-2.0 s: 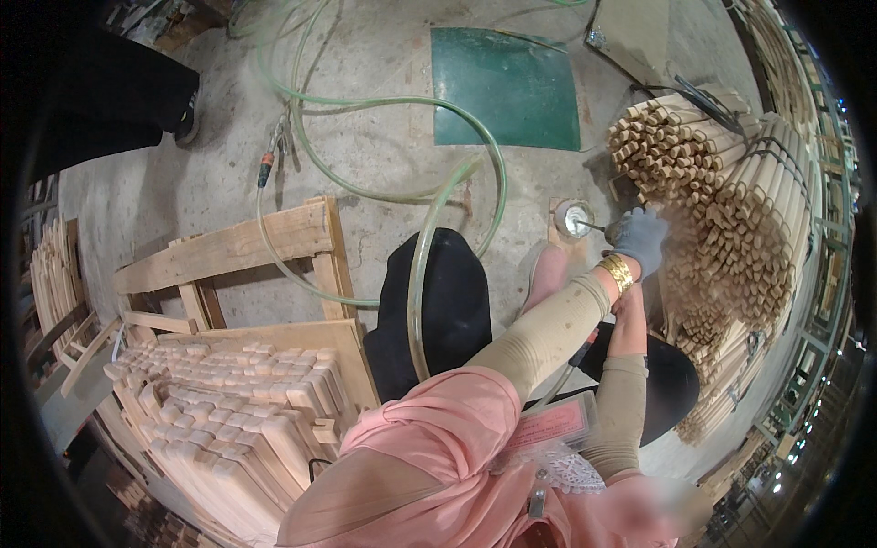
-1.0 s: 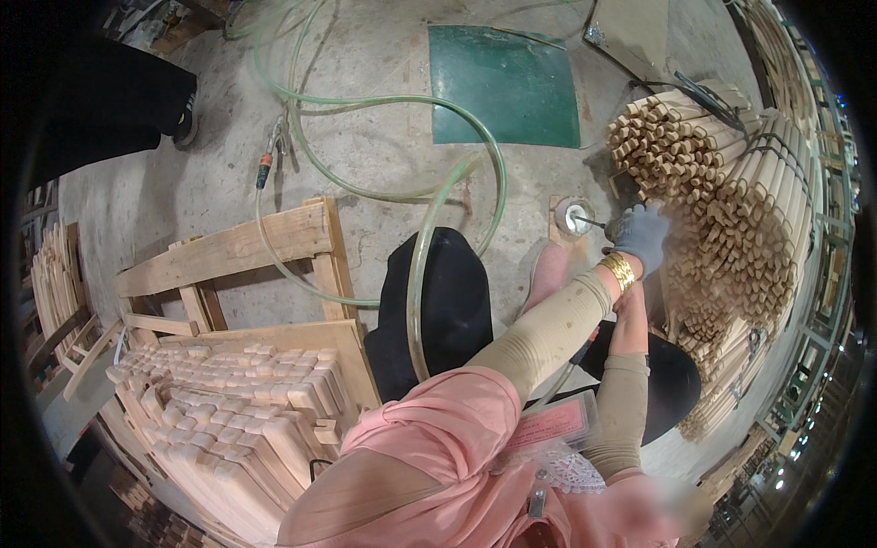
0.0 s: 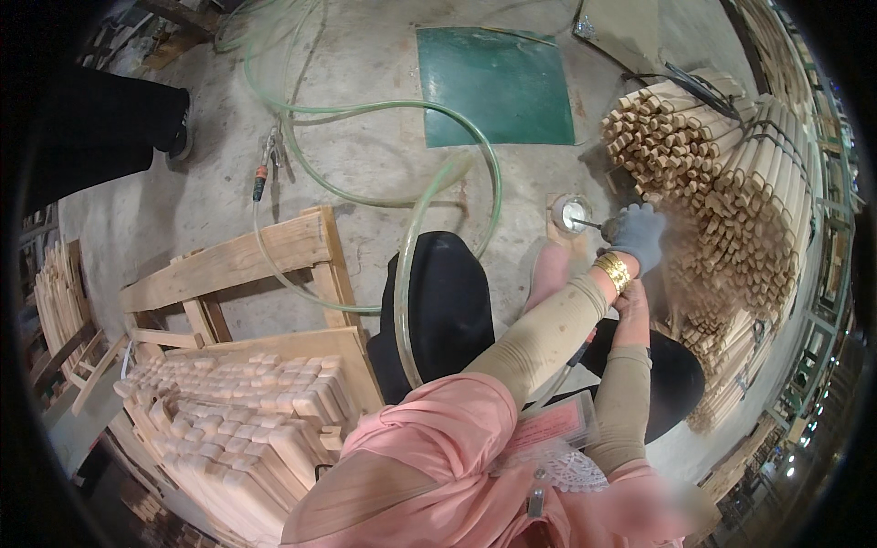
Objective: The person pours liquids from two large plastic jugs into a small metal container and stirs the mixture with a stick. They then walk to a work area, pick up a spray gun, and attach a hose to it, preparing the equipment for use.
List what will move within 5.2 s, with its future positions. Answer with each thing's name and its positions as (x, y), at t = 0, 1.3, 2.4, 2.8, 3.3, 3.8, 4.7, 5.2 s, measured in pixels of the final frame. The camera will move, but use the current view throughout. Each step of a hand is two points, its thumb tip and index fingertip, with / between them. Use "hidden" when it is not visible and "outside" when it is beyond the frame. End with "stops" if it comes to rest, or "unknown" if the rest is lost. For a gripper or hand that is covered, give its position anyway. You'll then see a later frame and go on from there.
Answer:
pneumatic drill: (612, 233) (628, 258) (634, 262) (634, 263) (637, 266) (641, 273) (637, 266) (653, 268)
left hand: (651, 242)/(654, 228) (604, 257)/(601, 243) (608, 260)/(603, 246) (608, 252)/(604, 240) (610, 260)/(602, 245) (606, 260)/(604, 245) (616, 256)/(610, 244) (619, 250)/(614, 240)
right hand: (614, 254)/(603, 248) (603, 278)/(604, 276) (607, 280)/(611, 272) (608, 279)/(612, 273) (611, 278)/(609, 274) (609, 281)/(609, 273) (609, 279)/(614, 276) (623, 284)/(621, 277)

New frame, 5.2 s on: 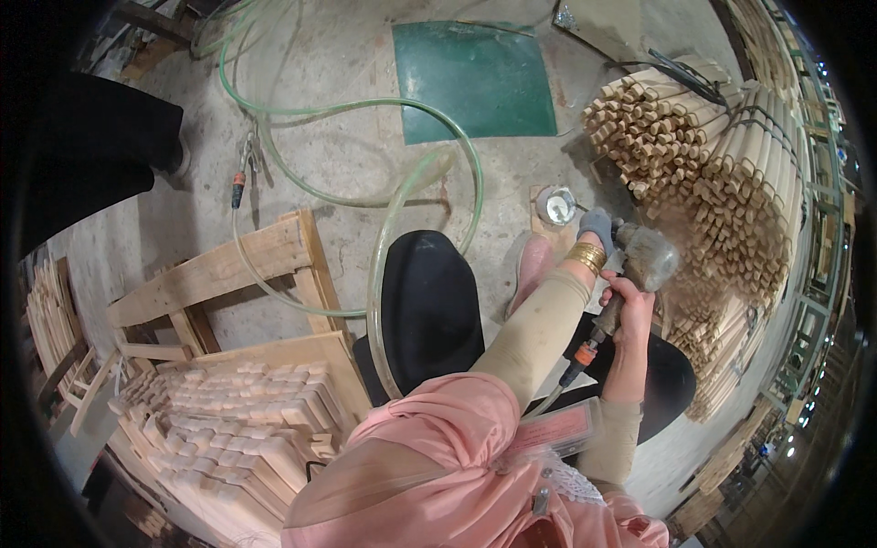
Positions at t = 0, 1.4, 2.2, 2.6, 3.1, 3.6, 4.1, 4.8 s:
pneumatic drill: (644, 260) (611, 216) (635, 224) (639, 212) (628, 202) (634, 208) (613, 203) (620, 197)
metal mixing rod with paddle tip: (578, 208) (541, 166) (564, 149) (560, 110) (544, 111) (553, 114) (543, 144) (551, 132)
left hand: (609, 243)/(603, 233) (580, 197)/(573, 182) (591, 151)/(600, 154) (587, 121)/(603, 131) (583, 127)/(596, 136) (586, 135)/(606, 139) (586, 169)/(589, 163) (587, 152)/(580, 146)
right hand: (613, 279)/(612, 271) (581, 241)/(584, 233) (607, 244)/(601, 231) (621, 234)/(602, 212) (598, 219)/(584, 202) (604, 227)/(596, 207) (581, 222)/(582, 211) (594, 220)/(592, 215)

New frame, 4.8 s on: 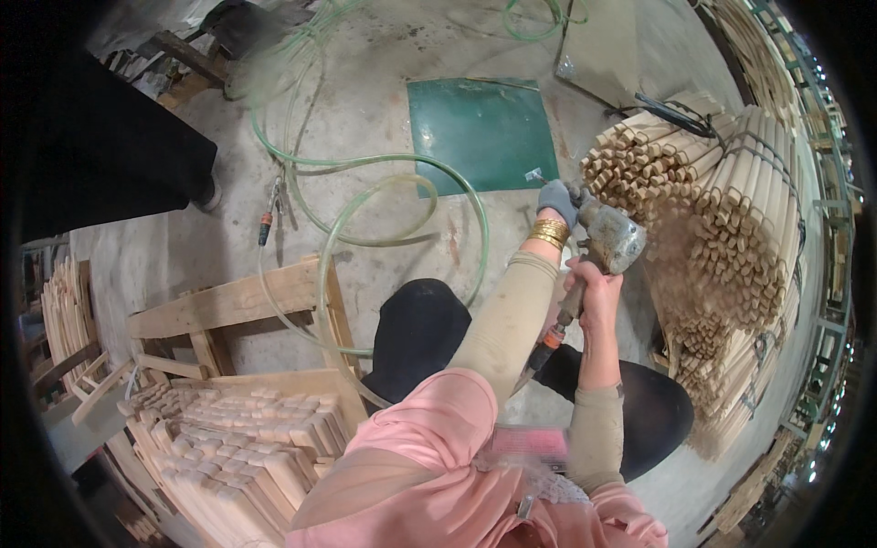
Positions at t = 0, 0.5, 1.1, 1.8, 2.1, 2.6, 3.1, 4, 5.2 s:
pneumatic drill: (611, 238) (607, 193) (563, 189) (540, 189) (534, 199) (531, 206) (581, 228) (581, 223) (570, 226)
metal mixing rod with paddle tip: (543, 181) (568, 129) (544, 127) (526, 133) (520, 139) (498, 137) (549, 119) (545, 119) (537, 143)
translucent green air hose: (329, 247) (329, 247) (295, 298) (269, 342) (267, 342) (304, 327) (312, 207) stops
left hand: (580, 197)/(574, 192) (498, 242)/(492, 226) (280, 305)/(271, 299) (256, 346)/(252, 343) (256, 343)/(254, 342) (293, 323)/(289, 315) (566, 137)/(567, 157) (556, 141)/(565, 152) (554, 157)/(559, 167)
right hand: (582, 262)/(581, 257) (567, 194)/(567, 181) (533, 192)/(542, 174) (518, 186)/(523, 178) (518, 189)/(513, 192) (503, 203)/(499, 205) (536, 230)/(544, 223) (532, 233)/(543, 224) (541, 240)/(549, 228)

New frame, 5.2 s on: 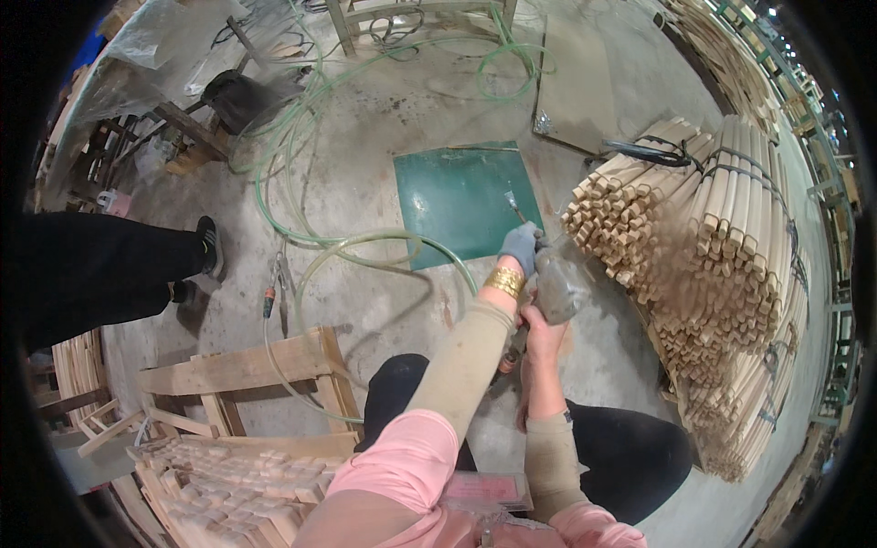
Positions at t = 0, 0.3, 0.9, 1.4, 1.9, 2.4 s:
pneumatic drill: (555, 288) (568, 283) (583, 292) (534, 300) (484, 266) (484, 272)
metal mixing rod with paddle tip: (518, 211) (525, 207) (497, 183) (487, 210) (503, 158) (496, 148)
left hand: (537, 221)/(544, 230) (546, 210)/(555, 221) (510, 196)/(523, 210) (494, 226)/(484, 233) (501, 178)/(499, 193) (499, 184)/(489, 187)
right hand: (528, 305)/(535, 293) (539, 299)/(547, 286) (546, 305)/(551, 287) (505, 317)/(511, 311) (468, 292)/(487, 282) (494, 172)/(494, 177)

